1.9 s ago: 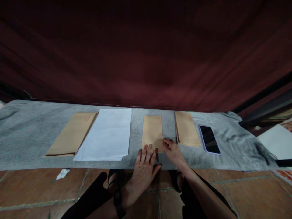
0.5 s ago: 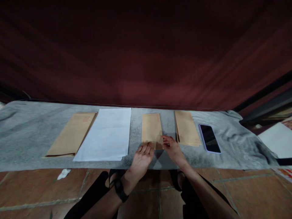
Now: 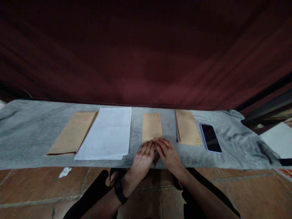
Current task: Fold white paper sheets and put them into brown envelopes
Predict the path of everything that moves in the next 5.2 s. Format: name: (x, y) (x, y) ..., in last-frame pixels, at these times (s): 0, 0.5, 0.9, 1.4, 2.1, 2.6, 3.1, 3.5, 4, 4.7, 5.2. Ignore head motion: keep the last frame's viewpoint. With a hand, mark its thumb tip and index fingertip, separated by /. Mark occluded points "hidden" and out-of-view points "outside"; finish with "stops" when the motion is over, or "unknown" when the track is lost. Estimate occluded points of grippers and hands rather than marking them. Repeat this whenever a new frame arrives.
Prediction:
left hand: (150, 154)/(155, 144) (152, 160)/(152, 144) (157, 164)/(151, 145) (154, 164)/(156, 148) (160, 165)/(157, 148) (162, 164)/(160, 147) (150, 143)/(153, 144) (156, 130)/(158, 126) (163, 121)/(162, 115) (160, 138)/(161, 130) (155, 151)/(161, 146)
right hand: (158, 148)/(155, 140) (153, 162)/(157, 145) (155, 164)/(159, 146) (152, 166)/(155, 148) (155, 155)/(153, 142) (154, 135)/(153, 126) (154, 141)/(153, 132) (155, 146)/(152, 137) (156, 151)/(153, 141) (162, 145)/(158, 148) (158, 137)/(154, 133)

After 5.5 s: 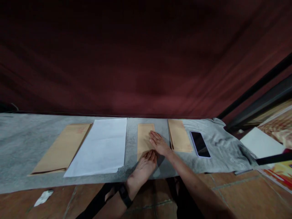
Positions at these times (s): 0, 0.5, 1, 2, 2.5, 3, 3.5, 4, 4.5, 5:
left hand: (151, 161)/(157, 156) (151, 163)/(159, 158) (155, 169)/(159, 161) (155, 172)/(149, 152) (163, 177)/(158, 156) (164, 179)/(160, 158) (164, 178)/(161, 157) (163, 178)/(160, 159) (162, 178)/(160, 160) (160, 180)/(159, 163)
right hand: (151, 140)/(149, 134) (149, 135)/(148, 127) (152, 151)/(147, 141) (151, 162)/(147, 151) (156, 149)/(153, 140) (152, 151)/(149, 142) (149, 140)/(150, 132) (147, 133)/(149, 126) (147, 141)/(146, 132) (150, 153)/(145, 144)

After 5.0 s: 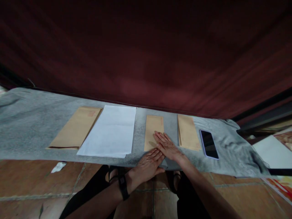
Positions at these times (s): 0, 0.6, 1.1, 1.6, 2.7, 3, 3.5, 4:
left hand: (165, 171)/(166, 155) (155, 161)/(157, 147) (153, 161)/(153, 145) (157, 160)/(160, 146) (158, 155)/(158, 142) (159, 148)/(160, 137) (161, 135)/(163, 127) (163, 123)/(165, 118)
right hand: (157, 145)/(153, 135) (154, 159)/(156, 144) (155, 161)/(160, 145) (157, 159)/(159, 145) (164, 146)/(164, 136) stops

